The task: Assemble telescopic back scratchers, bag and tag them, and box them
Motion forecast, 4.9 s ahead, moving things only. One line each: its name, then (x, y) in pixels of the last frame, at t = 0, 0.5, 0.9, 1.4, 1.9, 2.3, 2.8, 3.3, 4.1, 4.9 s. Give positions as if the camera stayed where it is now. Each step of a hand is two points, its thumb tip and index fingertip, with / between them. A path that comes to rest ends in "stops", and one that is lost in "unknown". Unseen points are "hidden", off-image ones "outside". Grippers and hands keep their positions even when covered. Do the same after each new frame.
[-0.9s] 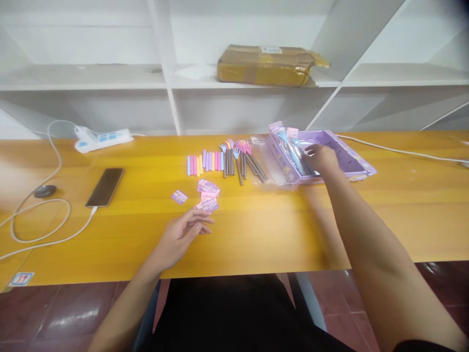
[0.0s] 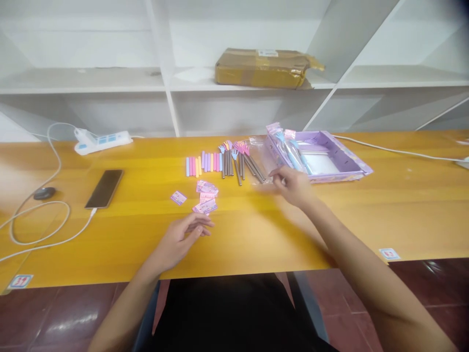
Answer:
light blue handle sleeve: (188, 166) (188, 166) (188, 166) (188, 166) (185, 168) (185, 167) (186, 156) (200, 160) (200, 158) (194, 149)
telescopic metal rod with blue claw: (237, 166) (237, 166) (237, 166) (237, 166) (237, 166) (238, 166) (242, 155) (240, 147) (238, 146) (231, 144)
left hand: (203, 224)/(209, 223) (201, 224)/(206, 220) (199, 228)/(203, 227) (180, 162)/(178, 169) (187, 164)/(182, 169) (186, 165)/(181, 170) (187, 158)/(188, 164) (202, 164)/(206, 164) (205, 157)/(210, 158) (198, 150)/(202, 148)
right hand: (275, 177)/(269, 178) (258, 191)/(252, 192) (258, 189)/(252, 190) (255, 153)/(255, 160) (234, 166)/(239, 168) (234, 167)/(239, 168) (235, 154)/(243, 158) (246, 130)/(242, 146) (249, 127)/(239, 146) (247, 130)/(252, 141)

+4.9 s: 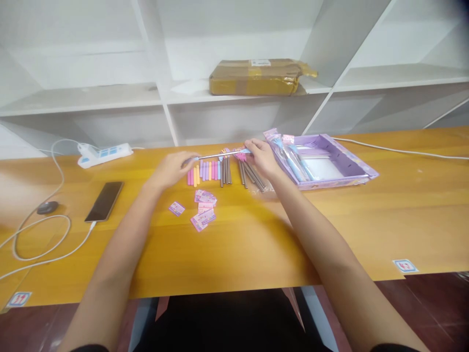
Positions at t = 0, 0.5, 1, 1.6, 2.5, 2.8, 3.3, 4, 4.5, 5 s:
light blue handle sleeve: (188, 161) (189, 161) (188, 161) (189, 161) (198, 164) (201, 166) (203, 168) (202, 171) (167, 156) (130, 153)
telescopic metal rod with blue claw: (224, 154) (224, 154) (222, 154) (223, 153) (226, 159) (226, 161) (223, 163) (221, 169) (218, 151) (226, 144)
left hand: (194, 161)/(199, 158) (194, 161)/(191, 162) (195, 160)/(192, 160) (198, 160)/(195, 158) (208, 165)/(204, 163) (210, 167)/(207, 166) (215, 169)/(210, 167) (203, 171)/(201, 177) (166, 158)/(169, 164) (135, 155)/(135, 160)
right hand: (242, 139)/(248, 150) (242, 141)/(249, 152) (243, 140)/(252, 152) (246, 139)/(253, 151) (234, 147)/(241, 159) (228, 148)/(237, 161) (224, 149)/(233, 164) (220, 172)/(224, 173) (264, 148)/(263, 152) unknown

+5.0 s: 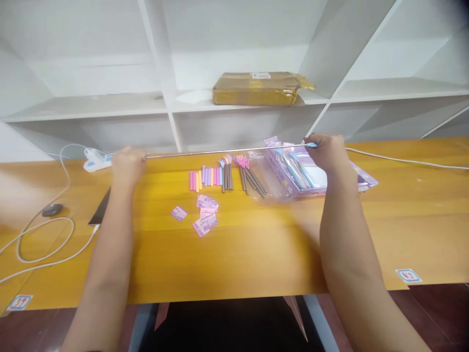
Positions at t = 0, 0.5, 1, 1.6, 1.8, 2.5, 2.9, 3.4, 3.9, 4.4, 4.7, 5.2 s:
light blue handle sleeve: (137, 157) (143, 156) (143, 159) (204, 176) (203, 177) (203, 176) (194, 168) (129, 149) (131, 150) stops
telescopic metal rod with blue claw: (229, 151) (233, 149) (234, 151) (223, 173) (220, 175) (220, 174) (220, 166) (234, 141) (241, 141) stops
left hand: (141, 159)/(141, 165) (144, 158)/(145, 160) (145, 160)/(142, 163) (189, 177)/(193, 182) (195, 182)/(198, 186) (194, 181)/(197, 185) (184, 171)/(187, 176) (129, 147)/(128, 157) (130, 151)/(129, 158) (129, 151)/(127, 157) (129, 152)/(130, 158) (132, 152)/(132, 157)

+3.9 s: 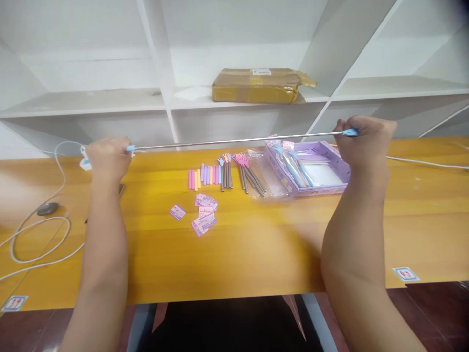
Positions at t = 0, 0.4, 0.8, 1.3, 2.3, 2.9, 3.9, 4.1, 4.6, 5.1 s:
light blue handle sleeve: (128, 149) (127, 149) (128, 148) (130, 149) (204, 174) (204, 174) (127, 151) (130, 150) stops
telescopic metal rod with blue claw: (240, 140) (238, 140) (240, 139) (240, 141) (223, 171) (223, 171) (239, 143) stops
left hand: (127, 149)/(125, 156) (125, 149)/(124, 156) (125, 150)/(127, 157) (128, 150)/(129, 155) (194, 178)/(196, 183) (195, 178)/(197, 183) (127, 153)/(121, 159) (130, 153)/(125, 158) stops
right hand: (338, 125)/(349, 136) (333, 125)/(346, 136) (335, 124)/(347, 135) (338, 125)/(347, 132) (239, 169)/(232, 172) (237, 169)/(232, 171) (337, 123)/(341, 138) (336, 124)/(343, 138) stops

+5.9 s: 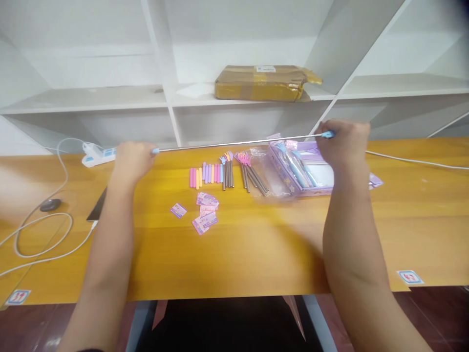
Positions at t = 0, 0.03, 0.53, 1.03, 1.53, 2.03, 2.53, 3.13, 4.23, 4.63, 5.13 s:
light blue handle sleeve: (152, 151) (157, 152) (206, 174) (201, 176) (200, 174) (202, 172) (203, 172) (216, 183) (253, 161) hidden hidden
telescopic metal rod with blue claw: (242, 143) (240, 144) (223, 173) (220, 173) (217, 167) (216, 166) (216, 166) (229, 172) (283, 112) (241, 165) (236, 165)
clear plastic sleeve bag: hidden hidden hidden hidden (270, 177) (271, 174) (271, 173) (245, 152) (201, 153) (174, 144) (182, 146)
left hand: (149, 154)/(151, 159) (152, 154)/(154, 158) (196, 178)/(200, 183) (201, 181)/(198, 184) (201, 177)/(201, 179) (200, 175)/(203, 170) (200, 175)/(202, 170) (232, 191)/(232, 188) (211, 151)/(208, 157) (180, 130)/(178, 139) (189, 135)/(186, 141)
right hand: (318, 130)/(320, 139) (312, 132)/(312, 140) (235, 172)/(229, 174) (241, 182)/(241, 183) (262, 175)/(270, 171) (270, 170)/(273, 167) (277, 168)/(275, 166) (241, 156)/(235, 155) (261, 132)/(259, 145) (254, 170)/(264, 184) (246, 168)/(253, 182)

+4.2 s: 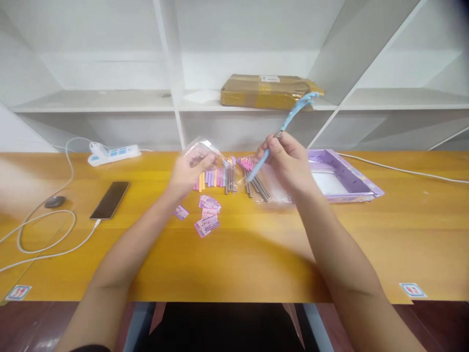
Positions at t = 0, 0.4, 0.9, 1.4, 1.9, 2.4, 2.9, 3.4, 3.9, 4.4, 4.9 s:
light blue handle sleeve: (258, 166) hidden hidden hidden hidden (244, 164) (232, 167) (224, 166) (219, 164) (210, 158) (215, 164)
telescopic metal rod with blue claw: (289, 120) (246, 169) (241, 170) (238, 168) (236, 171) (208, 150) (196, 151) (187, 144) (182, 141) (173, 136) (181, 140)
clear plastic sleeve bag: (207, 156) (183, 147) (190, 149) (194, 150) (211, 158) (190, 146) (160, 134) (175, 138) (189, 143) (182, 140) (189, 143)
left hand: (218, 155)/(214, 161) (189, 134)/(186, 142) (197, 139)/(194, 144) (204, 143)/(198, 151) (226, 164)/(222, 163) (190, 136)/(184, 141) (215, 153)/(210, 155) (201, 144)/(199, 149) (221, 157)/(216, 161) (208, 148)/(205, 152) (218, 155)/(214, 161)
right hand: (267, 138)/(264, 151) (259, 175)/(269, 189) (251, 173)/(258, 187) (248, 170)/(237, 167) (244, 174)/(233, 160) (252, 173)/(256, 180) (240, 176)/(245, 184) (245, 180)/(245, 178) (237, 176)/(235, 171) (243, 183)/(243, 165) (247, 177)/(250, 179)

